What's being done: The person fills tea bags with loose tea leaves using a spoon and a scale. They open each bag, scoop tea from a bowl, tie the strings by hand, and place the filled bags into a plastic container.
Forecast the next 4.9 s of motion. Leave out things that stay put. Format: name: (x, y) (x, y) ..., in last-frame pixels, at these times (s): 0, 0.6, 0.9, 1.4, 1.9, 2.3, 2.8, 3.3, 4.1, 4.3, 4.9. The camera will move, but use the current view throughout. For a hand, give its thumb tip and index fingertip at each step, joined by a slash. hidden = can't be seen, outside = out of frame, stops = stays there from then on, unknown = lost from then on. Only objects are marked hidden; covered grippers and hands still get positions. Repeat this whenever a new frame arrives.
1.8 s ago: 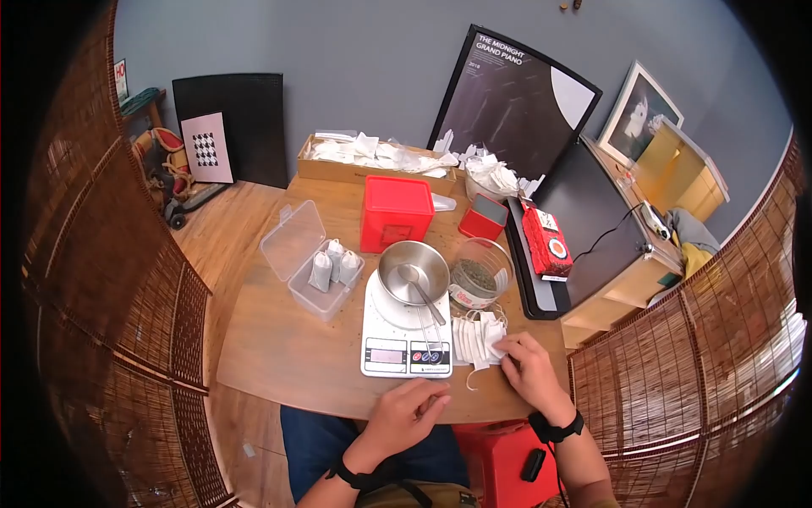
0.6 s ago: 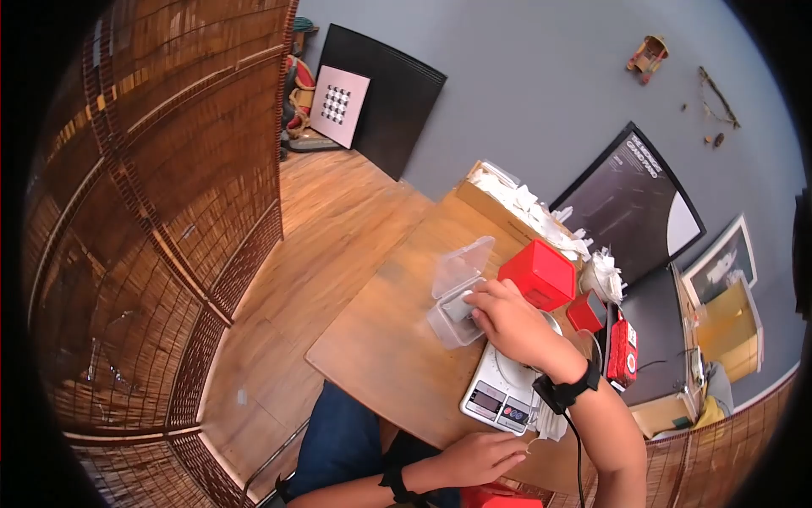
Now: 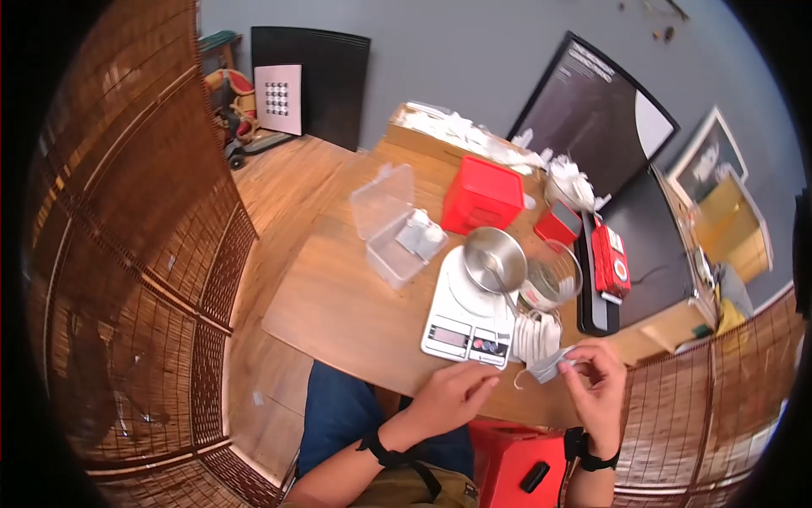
white drawstring tea bag: (548, 367) (495, 384) (493, 385) (494, 385) (490, 383) (493, 385) (494, 381) (488, 382) (581, 267) (579, 261) (579, 256)
left hand: (496, 382)/(496, 371) (491, 382)/(498, 373) (487, 383)/(493, 378) (487, 382)/(488, 379) (487, 386)/(491, 375) (491, 383)/(495, 381) (492, 393)/(502, 369) (488, 397)/(499, 363) (492, 391)/(503, 359) stops
right hand: (561, 365)/(567, 355) (498, 395)/(514, 376) (506, 393)/(512, 383) (506, 390)/(513, 381) (501, 393)/(507, 383) (501, 390)/(505, 379) (508, 387)/(511, 378) (487, 403)/(503, 381) (586, 280)/(593, 261) (583, 266)/(592, 258) (581, 259)/(587, 250)

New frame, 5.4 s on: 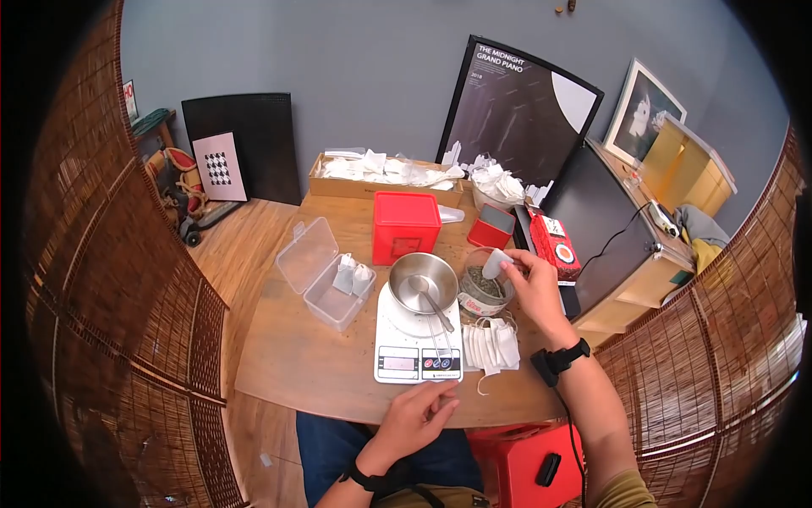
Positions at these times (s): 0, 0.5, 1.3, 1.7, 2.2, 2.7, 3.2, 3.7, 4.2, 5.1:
white drawstring tea bag: (496, 263) (503, 254) (546, 307) (514, 346) stops
white drawstring tea bag: (363, 281) (363, 281) (363, 281) (363, 281) (363, 281) (362, 287) (420, 296) (461, 393) (456, 402) (455, 400)
right hand: (504, 266)/(506, 255) (525, 249)/(523, 248) (560, 323)/(558, 320) (523, 366)/(518, 350) (477, 318)/(477, 313) (366, 287)/(362, 280) (438, 293)/(436, 280) (476, 395)/(475, 384) (470, 404)/(471, 388) (469, 401)/(470, 395)

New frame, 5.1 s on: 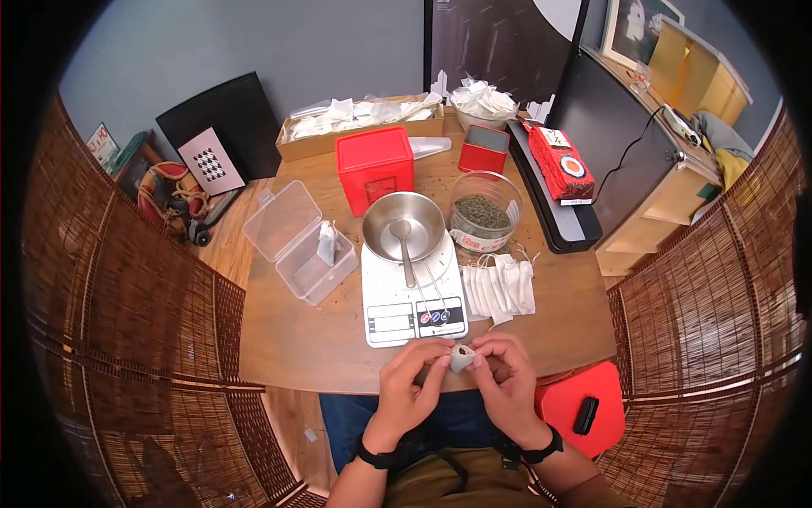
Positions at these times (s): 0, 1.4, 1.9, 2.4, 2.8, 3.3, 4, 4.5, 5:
white drawstring tea bag: (461, 358) (466, 351) (461, 356) (464, 356) (457, 356) (529, 283) (507, 188) (501, 184) (508, 180)
left hand: (444, 359)/(447, 354) (453, 364)/(453, 352) (452, 364)/(454, 349) (457, 367)/(457, 347) (459, 371)/(454, 341) (464, 372)/(450, 337) (457, 366)/(451, 340) stops
right hand: (474, 360)/(474, 353) (480, 361)/(481, 349) (470, 368)/(470, 352) (477, 358)/(475, 352) (463, 373)/(467, 341) (513, 306)/(521, 274) (513, 189)/(517, 169) (508, 181)/(514, 163) (511, 177)/(516, 162)

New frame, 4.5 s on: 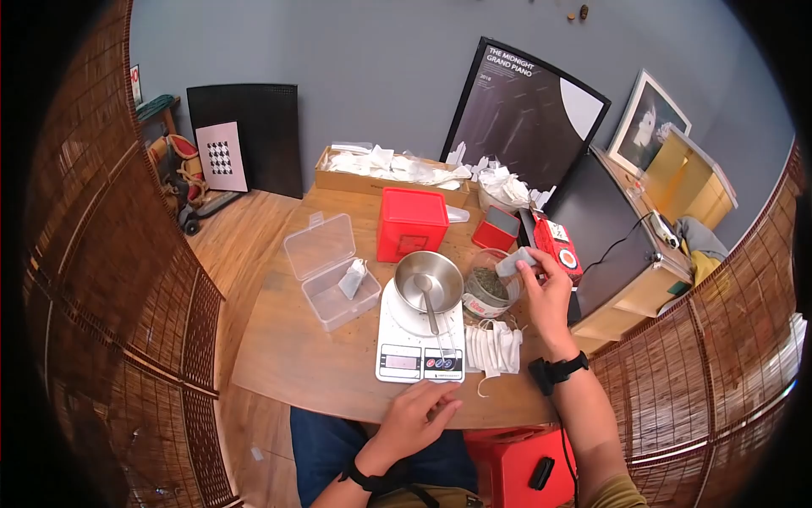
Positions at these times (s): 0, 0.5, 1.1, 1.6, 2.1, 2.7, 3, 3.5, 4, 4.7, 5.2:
white drawstring tea bag: (514, 263) (520, 261) (519, 260) (507, 273) (507, 274) (518, 260) (513, 262) (516, 262) (518, 269) (541, 321) (522, 347)
right hand: (523, 262)/(530, 249) (525, 260)/(531, 248) (521, 263)/(524, 255) (510, 271)/(512, 262) (517, 269)/(516, 267) (529, 255)/(527, 259) (524, 253)/(525, 255) (526, 257)/(526, 257) (531, 263)/(529, 264) (553, 331)/(553, 326) (509, 357)/(522, 341)

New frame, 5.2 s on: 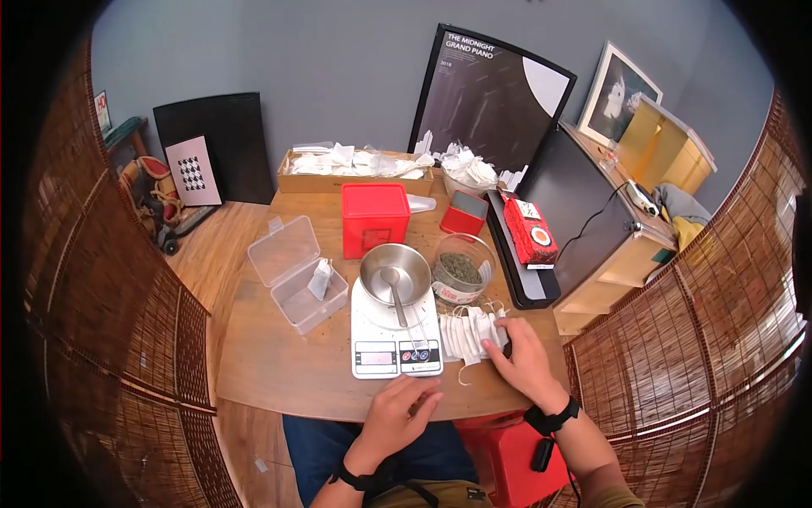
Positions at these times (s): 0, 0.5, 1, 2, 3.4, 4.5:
white drawstring tea bag: (320, 279) (320, 279) (320, 279) (311, 283) (446, 387) (437, 386)
right hand: (487, 343)/(499, 325) (501, 312)/(512, 288) (479, 287)/(492, 285) (325, 292)/(319, 276) (468, 415)/(461, 392) (443, 436)/(454, 432)

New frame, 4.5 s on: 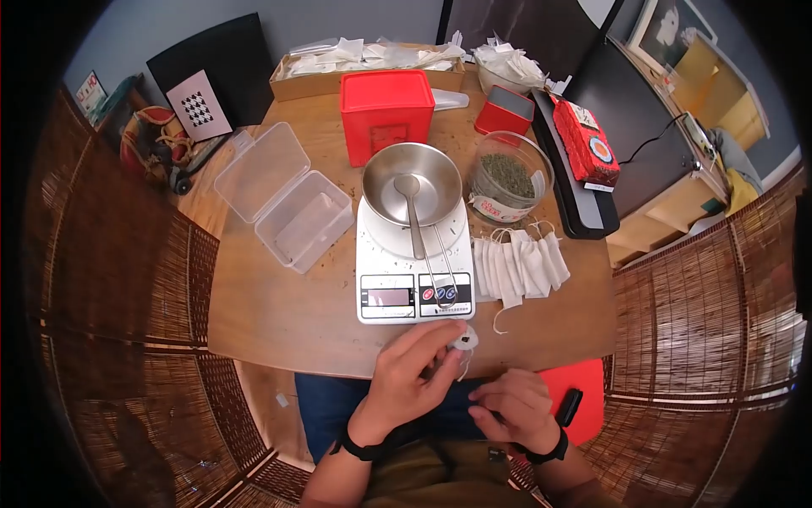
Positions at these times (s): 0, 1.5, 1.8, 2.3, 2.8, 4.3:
white drawstring tea bag: (464, 340) (470, 348) (469, 344) (467, 347) (469, 348) (467, 369)
left hand: (453, 351)/(463, 324) (451, 352)/(455, 345) (451, 354)/(450, 343) (451, 350)/(455, 342) (452, 351)/(456, 340) (437, 330)/(439, 315)
right hand: (467, 404)/(480, 401) (482, 350)/(484, 340) (481, 351)/(486, 343) (478, 356)/(480, 346) (482, 346)/(482, 337) (462, 389)/(468, 352)

